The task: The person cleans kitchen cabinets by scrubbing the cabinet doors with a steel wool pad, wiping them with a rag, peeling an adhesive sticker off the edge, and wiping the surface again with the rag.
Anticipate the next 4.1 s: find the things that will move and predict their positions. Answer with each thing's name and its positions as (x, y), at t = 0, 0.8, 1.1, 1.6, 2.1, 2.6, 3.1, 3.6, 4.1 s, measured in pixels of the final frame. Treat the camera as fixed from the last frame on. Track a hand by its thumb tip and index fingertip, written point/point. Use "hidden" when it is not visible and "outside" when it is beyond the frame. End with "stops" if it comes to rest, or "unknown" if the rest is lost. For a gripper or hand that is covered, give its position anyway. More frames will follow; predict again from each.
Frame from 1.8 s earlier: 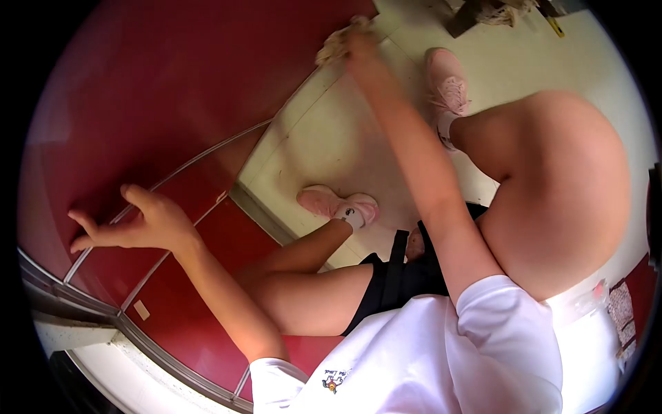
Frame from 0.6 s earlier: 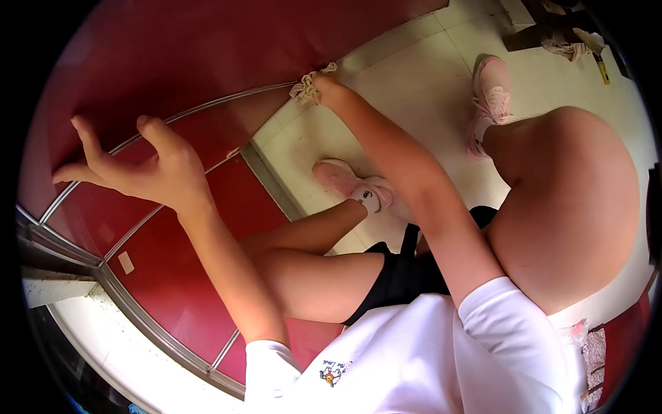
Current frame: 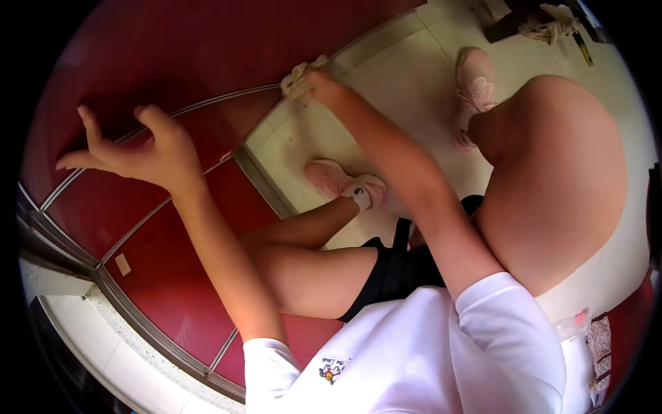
beige frayed rag: (300, 79) (321, 114) (350, 167) (413, 155) (401, 108) (294, 54) (217, 147) (171, 167) (155, 176)
left hand: (142, 97)/(87, 101) (145, 310)/(110, 247) outside outside outside (201, 194)/(211, 157) (251, 201)/(156, 184) (143, 193)/(146, 161) (178, 196)/(135, 164)
right hand: (302, 69)/(296, 71) (364, 87)/(330, 60) (366, 160)/(308, 124) (411, 145)/(388, 109) (380, 93)/(351, 61) (264, 8)/(241, 16) (202, 93)/(209, 103) (133, 118)/(169, 106) (78, 171)/(144, 110)

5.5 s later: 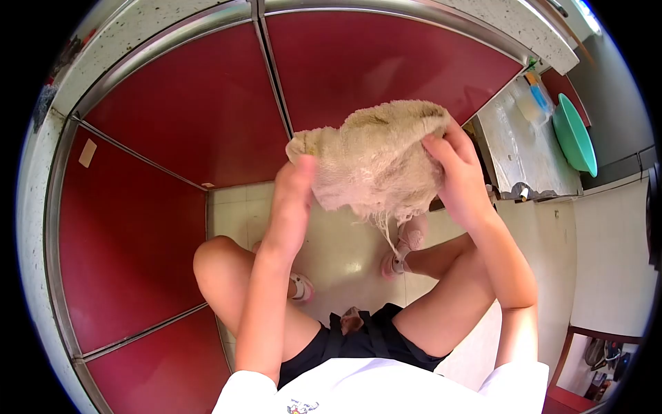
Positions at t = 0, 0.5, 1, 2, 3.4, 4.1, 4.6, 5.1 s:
beige frayed rag: (372, 157) (368, 171) (348, 200) (394, 175) (356, 202) (335, 193) (371, 199) (406, 181)
left hand: (309, 155)/(332, 141) (317, 165)/(334, 146) (362, 187)/(358, 195) (372, 197)/(370, 202) (330, 169)/(325, 179) (318, 158)/(327, 157) (331, 158)/(326, 143) (393, 208)/(383, 181)
right hand: (423, 132)/(410, 114) (416, 153)/(394, 134) (357, 203)/(354, 150) (417, 158)/(396, 136) (387, 149)/(388, 157) (340, 206)/(350, 190) (395, 162)/(405, 152) (456, 115)/(427, 103)

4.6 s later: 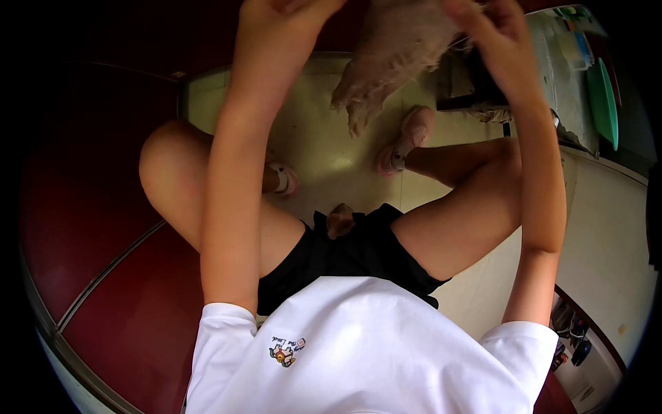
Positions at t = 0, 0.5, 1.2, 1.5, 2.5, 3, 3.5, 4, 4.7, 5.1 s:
beige frayed rag: (398, 47) (448, 40) (459, 58) (477, 69) (461, 37) (465, 52) (456, 73) (439, 103) (384, 66) (352, 21)
left hand: outside (419, 77)/(404, 46) (450, 100)/(427, 53) (429, 78)/(408, 49) (405, 51)/(396, 52) (442, 76)/(432, 48) (436, 77)/(421, 69) (429, 130)/(419, 121) (371, 28)/(398, 46) (358, 14)/(356, 7)

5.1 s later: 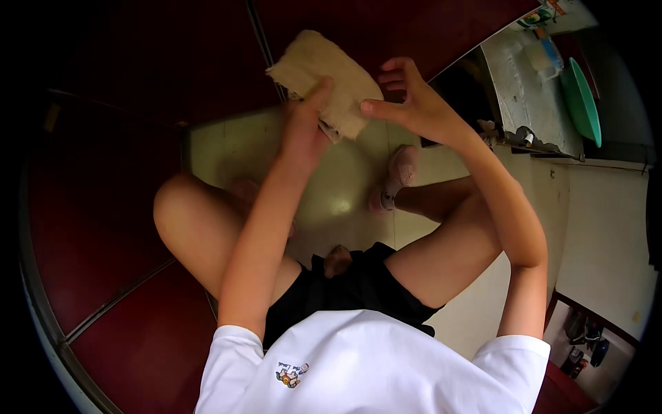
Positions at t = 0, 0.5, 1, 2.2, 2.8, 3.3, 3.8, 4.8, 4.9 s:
beige frayed rag: (326, 83) (406, 80) (442, 4) outside (393, 18) (383, 99) (352, 94) (285, 90) (301, 88)
left hand: (330, 77)/(329, 68) (340, 99)/(338, 93) (299, 113)/(313, 97) outside outside outside outside outside outside
right hand: (368, 103)/(378, 84) (424, 55)/(414, 59) outside (335, 9)/outside (382, 29)/(387, 18) (375, 97)/(381, 91) outside (296, 80)/(307, 82) (320, 76)/(320, 74)

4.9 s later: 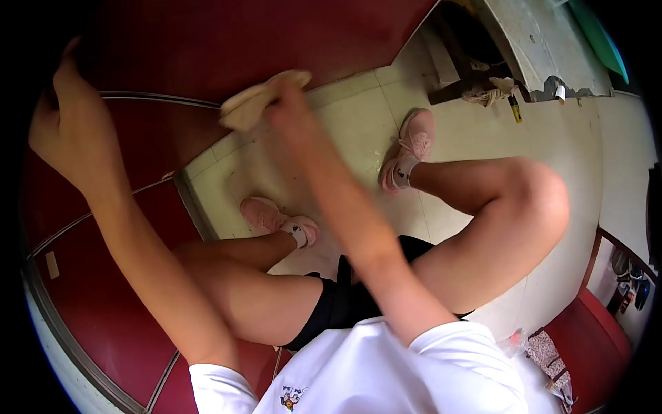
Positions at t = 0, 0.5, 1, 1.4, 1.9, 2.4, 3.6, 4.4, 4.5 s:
beige frayed rag: (259, 99) (380, 68) (277, 121) (372, 78) (245, 114) (409, 53) (383, 66) (350, 35) (369, 17)
right hand: (274, 77)/(275, 72) (373, 60)/(388, 52) (290, 101)/(286, 97) (369, 69)/(372, 59) (252, 99)/(246, 97) (404, 45)/(406, 37) (381, 57)/(399, 47) (346, 30)/(384, 9) (345, 37)/(387, 11)

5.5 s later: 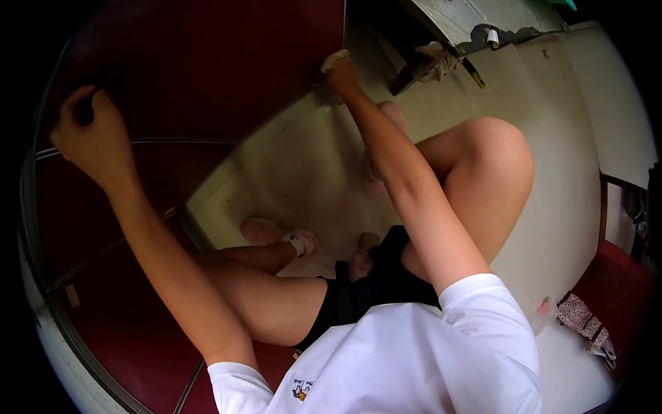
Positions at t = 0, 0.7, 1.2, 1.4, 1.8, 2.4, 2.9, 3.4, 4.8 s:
beige frayed rag: (334, 70) (326, 96) (73, 243) (71, 266) (88, 239) (104, 244) (113, 277) (100, 243) (41, 168)
left hand: (103, 90)/(94, 83) (109, 91)/(105, 74) (49, 258)/(41, 217) (62, 317)/(61, 259) (85, 261)/(88, 239) (100, 264)/(95, 248) (94, 286)/(91, 273) (92, 270)/(88, 247) (106, 248)/(99, 230)
right hand: (325, 70)/(326, 63) (317, 100)/(318, 95) (55, 244)/(53, 202) (62, 248)/(62, 220) (84, 233)/(79, 211) (104, 243)/(97, 214) (115, 248)/(109, 262) (88, 218)/(93, 199) unknown

